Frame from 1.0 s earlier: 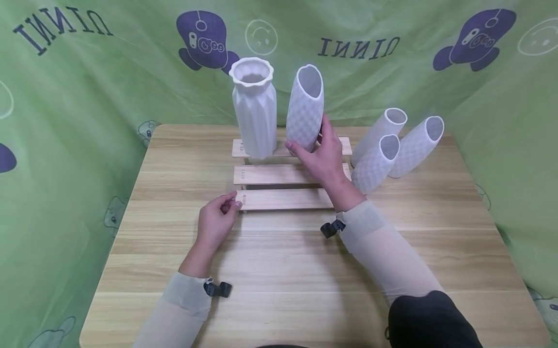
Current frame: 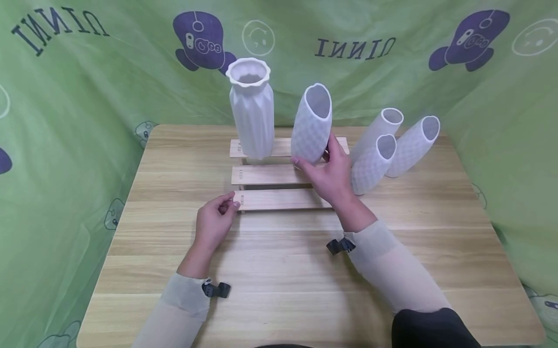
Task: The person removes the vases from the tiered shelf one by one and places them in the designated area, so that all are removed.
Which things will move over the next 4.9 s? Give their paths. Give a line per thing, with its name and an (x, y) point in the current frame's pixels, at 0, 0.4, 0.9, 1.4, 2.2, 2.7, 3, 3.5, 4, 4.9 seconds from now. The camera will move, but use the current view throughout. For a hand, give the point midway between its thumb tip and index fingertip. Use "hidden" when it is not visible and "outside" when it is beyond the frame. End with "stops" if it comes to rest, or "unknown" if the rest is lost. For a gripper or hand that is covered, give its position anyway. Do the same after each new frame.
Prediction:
white diamond-textured vase with slanted opening: (312, 124) (322, 133) (330, 146) (339, 152) (355, 165) (368, 171) (376, 174) (388, 178) (399, 182) (407, 176)
right hand: (305, 142) (313, 151) (322, 162) (332, 169) (348, 179) (359, 186) (366, 188) (377, 191) (389, 193) (401, 187)

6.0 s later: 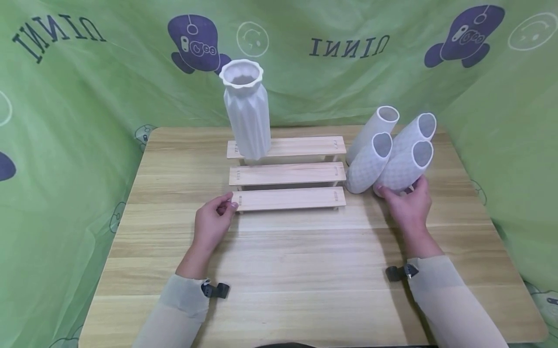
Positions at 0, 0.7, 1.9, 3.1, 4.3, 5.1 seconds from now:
right hand: (397, 178) (398, 177) (397, 187) (368, 184) (323, 170) (293, 154)

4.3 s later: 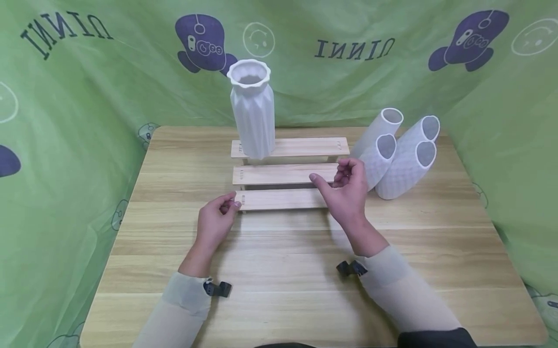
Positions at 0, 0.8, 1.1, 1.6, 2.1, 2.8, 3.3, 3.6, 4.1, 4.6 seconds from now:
large white ribbed vase with scalloped rim: (253, 110) (253, 110) (253, 110) (253, 110) (253, 111) (254, 111) (263, 116) (271, 120) (281, 131) (293, 140)
right hand: (327, 171) (297, 155) (284, 148) (268, 135) (256, 126) (254, 122) (262, 128) (269, 133) (277, 142) (289, 153)

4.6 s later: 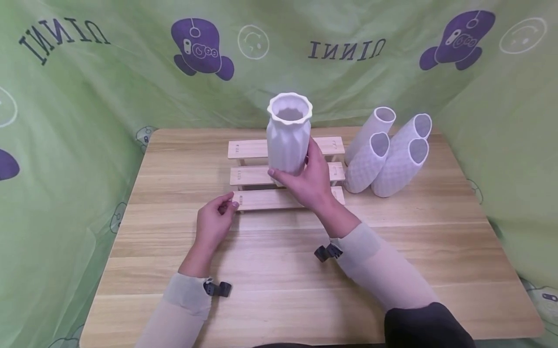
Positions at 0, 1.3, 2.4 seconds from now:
large white ribbed vase with scalloped rim: (288, 139) (336, 167) (379, 183)
right hand: (285, 152) (327, 178) (369, 191)

